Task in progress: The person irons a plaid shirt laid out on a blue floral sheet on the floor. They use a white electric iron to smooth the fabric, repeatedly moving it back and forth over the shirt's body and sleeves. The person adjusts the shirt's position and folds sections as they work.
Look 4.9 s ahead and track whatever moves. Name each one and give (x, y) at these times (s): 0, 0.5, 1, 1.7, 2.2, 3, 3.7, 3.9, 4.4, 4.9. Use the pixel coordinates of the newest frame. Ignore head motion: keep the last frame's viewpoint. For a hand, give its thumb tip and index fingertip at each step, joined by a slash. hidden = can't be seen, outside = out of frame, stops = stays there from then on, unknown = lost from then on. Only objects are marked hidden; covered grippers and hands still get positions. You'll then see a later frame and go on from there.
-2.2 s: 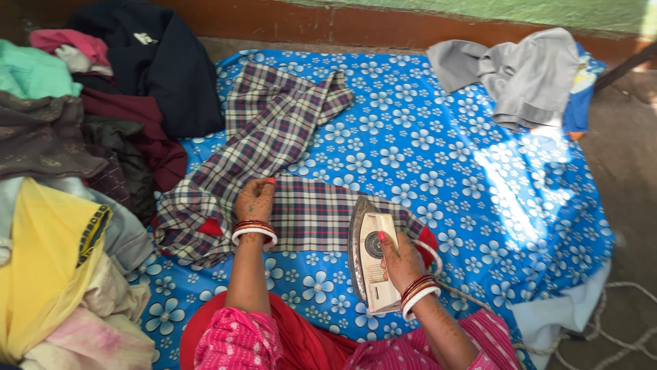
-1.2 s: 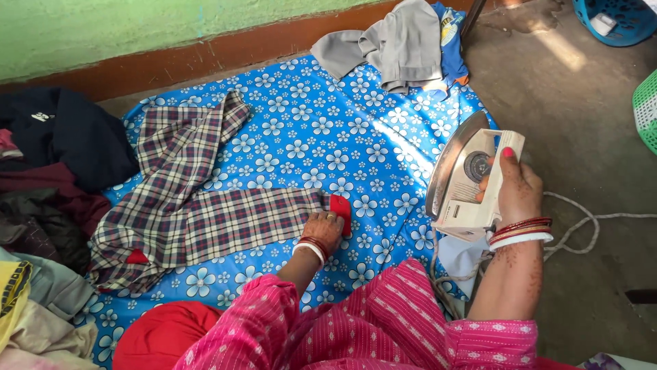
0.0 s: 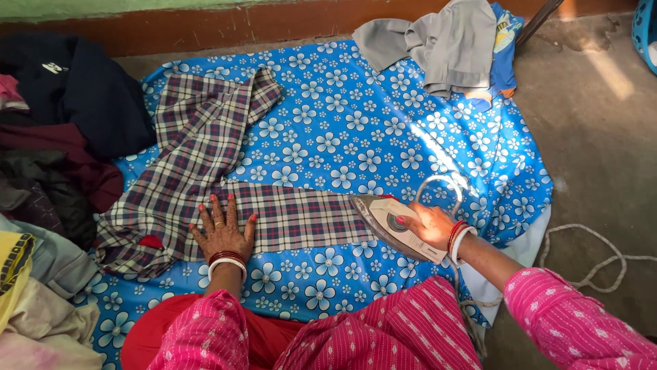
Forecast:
white electric iron: (400, 228) (405, 237) (358, 227) (417, 240) (432, 242) (419, 241) (417, 236) (416, 236) (433, 236) (436, 219)
left hand: (253, 217)/(230, 197) (233, 211)/(213, 191) (228, 213)/(208, 194) (228, 213)/(207, 194) (230, 212)/(209, 193) stops
right hand: (400, 219)/(410, 215) (408, 230)/(416, 219) (359, 221)/(370, 215) (424, 234)/(434, 219) (439, 237)/(452, 223) (426, 232)/(441, 227) (423, 227)/(436, 231) (422, 225)/(435, 229) (441, 228)/(453, 218) (441, 209)/(449, 205)

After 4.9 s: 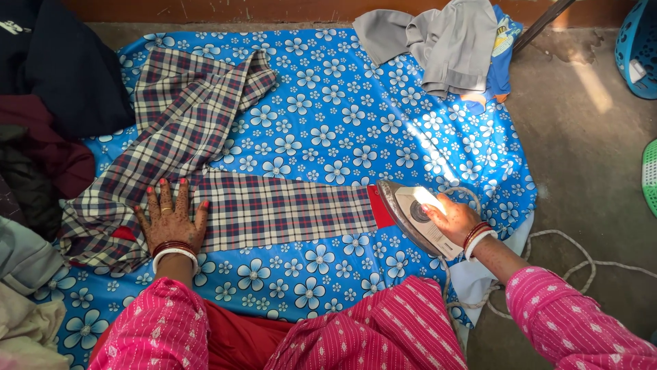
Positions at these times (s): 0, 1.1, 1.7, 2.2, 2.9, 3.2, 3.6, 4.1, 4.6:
white electric iron: (419, 217) (408, 232) (386, 230) (353, 220) (278, 203) (246, 201) (264, 225) (249, 244) (235, 251)
plaid shirt with red cuffs: (185, 164) (186, 168) (183, 171) (178, 165) (171, 164) stops
left hand: (204, 203)/(183, 181) (208, 204)/(185, 181) (184, 192)/(169, 180) (173, 174)/(168, 175) (168, 175)/(168, 174) stops
right hand: (425, 208)/(432, 203) (413, 219)/(423, 214) (390, 221)/(398, 211) (360, 215)/(366, 204) (279, 195)/(293, 184) (242, 190)/(259, 177) (266, 221)/(278, 203) (258, 245)/(268, 227) (242, 255)/(254, 234)

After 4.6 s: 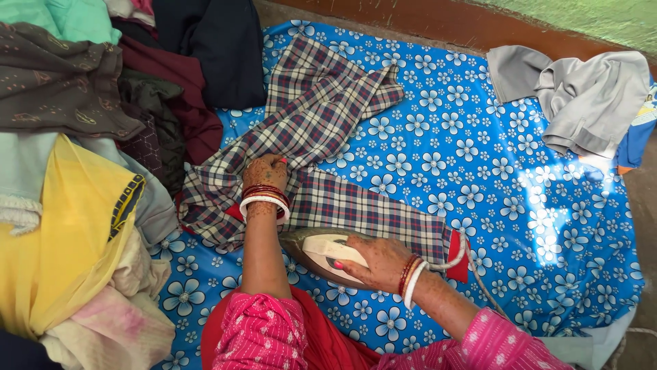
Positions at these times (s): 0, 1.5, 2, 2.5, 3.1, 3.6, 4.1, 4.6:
white electric iron: (332, 257) (335, 227) (353, 238) (376, 238) (407, 253) (421, 261) (422, 265) (411, 258)
left hand: (281, 161)/(279, 158) (283, 169)/(281, 168) (286, 167)/(282, 165) (318, 179)/(319, 179) (319, 176)/(318, 179) stops
right hand: (341, 264)/(351, 244) (336, 214)/(341, 224) (358, 223)/(360, 233) (385, 225)/(386, 234) (420, 240)/(417, 252) (435, 247)/(430, 261) (438, 251)/(430, 268) (423, 245)/(415, 255)

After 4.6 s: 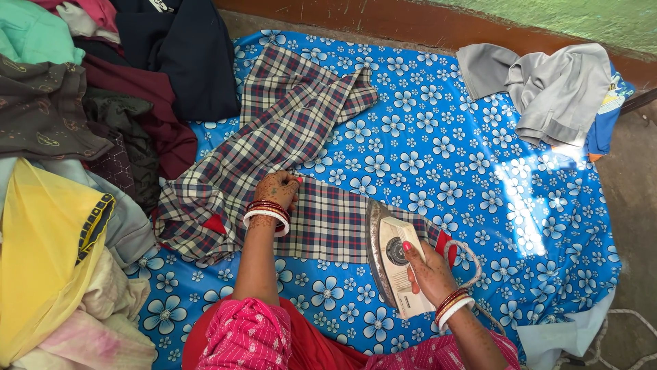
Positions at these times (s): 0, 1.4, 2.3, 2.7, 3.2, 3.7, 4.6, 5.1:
white electric iron: (398, 258) (329, 258) (329, 257) (335, 233) (374, 241) (369, 273) (369, 273) (376, 269)
plaid shirt with red cuffs: (264, 160) (263, 157) (264, 157) (263, 162) (265, 161) (279, 161) (282, 161) (284, 164)
left hand: (299, 181)/(298, 184) (274, 163)/(274, 172) (276, 164)/(274, 168) (287, 176)/(294, 181) (291, 173)/(293, 178) (286, 172)/(292, 175) (289, 173)/(295, 176) (293, 174)/(296, 179)
right hand: (407, 244)/(401, 255) (329, 250)/(334, 250) (332, 248)/(334, 259) (343, 221)/(343, 231) (386, 227)/(382, 241) (464, 243)/(456, 241) (469, 242)/(482, 238) (397, 261)/(385, 272)

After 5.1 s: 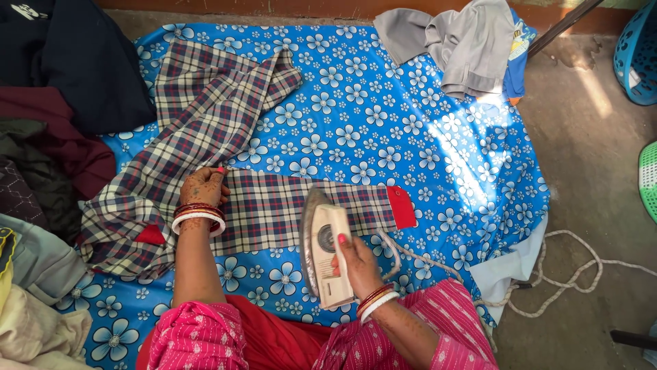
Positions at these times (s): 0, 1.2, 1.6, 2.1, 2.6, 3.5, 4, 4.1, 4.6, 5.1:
white electric iron: (326, 248) (390, 240) (397, 246) (405, 238) (386, 236) (358, 230) (362, 236) (362, 228) (344, 220) (329, 220)
plaid shirt with red cuffs: (210, 161) (215, 158) (212, 157) (212, 157) (210, 159) (208, 158) (208, 158) (207, 160) (202, 158) (197, 157)
right hand: (342, 235)/(335, 249) (403, 228)/(398, 243) (417, 232)/(405, 243) (428, 221)/(414, 230) (403, 222)/(394, 234) (367, 215)/(364, 228) (374, 221)/(370, 239) (373, 211)/(368, 228) (352, 204)/(349, 220) (335, 205)/(335, 221)

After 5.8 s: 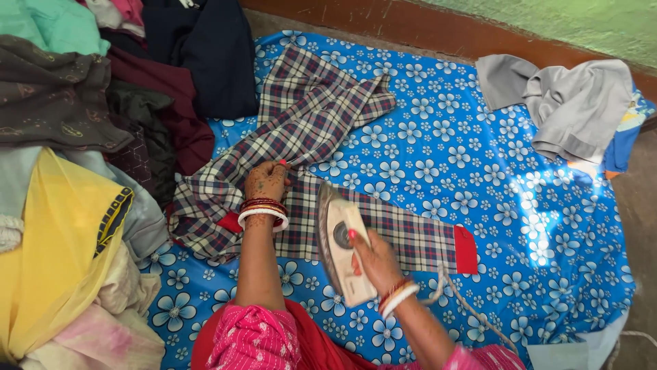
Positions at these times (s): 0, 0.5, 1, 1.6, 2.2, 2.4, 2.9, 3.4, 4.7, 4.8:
white electric iron: (343, 245) (322, 253) (316, 279) (325, 230) (389, 249) (398, 267) (434, 277) (441, 279) (437, 271) (428, 272)
left hand: (283, 163)/(289, 167) (287, 163)/(287, 172) (286, 164)/(286, 170) (290, 170)/(290, 175) (299, 175)/(293, 172) (334, 199)/(314, 169) (340, 200)/(315, 170) (340, 200)/(316, 170) (321, 197)/(305, 172) (307, 196)/(291, 176)
right hand: (353, 231)/(351, 245) (326, 243)/(325, 251) (316, 273)/(317, 267) (330, 216)/(331, 229) (403, 237)/(395, 252) (412, 251)/(403, 265) (450, 264)/(439, 275) (463, 268)/(445, 277) (458, 256)/(441, 264) (449, 254)/(435, 263)

